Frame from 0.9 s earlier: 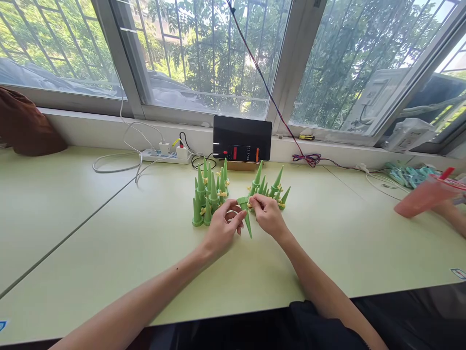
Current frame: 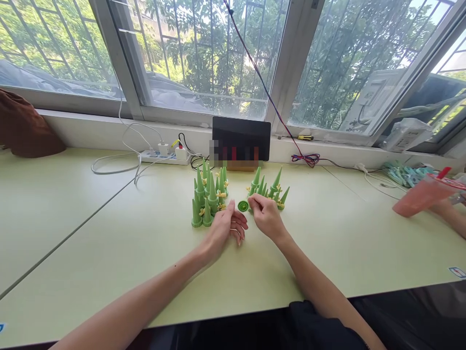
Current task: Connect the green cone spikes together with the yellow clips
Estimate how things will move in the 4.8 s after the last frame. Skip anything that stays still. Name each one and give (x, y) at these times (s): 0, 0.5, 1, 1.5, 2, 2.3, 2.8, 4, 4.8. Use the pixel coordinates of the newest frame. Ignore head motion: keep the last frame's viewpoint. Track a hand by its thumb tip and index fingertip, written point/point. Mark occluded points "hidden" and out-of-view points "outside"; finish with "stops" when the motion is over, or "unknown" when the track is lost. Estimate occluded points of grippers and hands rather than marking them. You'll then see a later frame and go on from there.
green cone spike with yellow clip: (243, 206) (243, 212) (241, 203) (240, 202) (238, 203) (238, 204) (240, 203) (242, 217) (238, 218)
left hand: (235, 199)/(245, 223) (242, 205)/(246, 220) (249, 213)/(247, 216) (248, 212)/(249, 207) (245, 209)/(243, 217) (244, 210)/(245, 219) (244, 211)/(246, 220) (240, 222)/(239, 233) (240, 216)/(233, 223)
right hand: (250, 199)/(254, 211) (248, 201)/(255, 213) (248, 201)/(256, 213) (247, 201)/(254, 214) (239, 213)/(245, 218) (240, 216)/(248, 220) (240, 217)/(249, 220) (247, 210)/(253, 221) (244, 214)/(247, 221)

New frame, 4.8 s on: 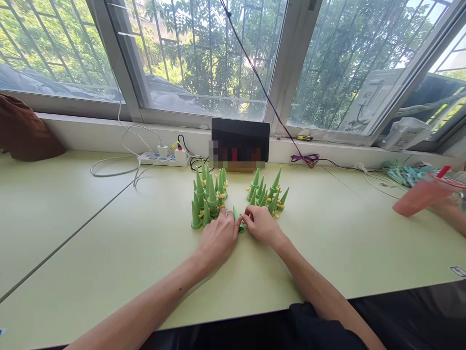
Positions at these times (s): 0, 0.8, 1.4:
left hand: (240, 217)/(233, 224) (239, 217)/(231, 227) (221, 225)/(229, 229)

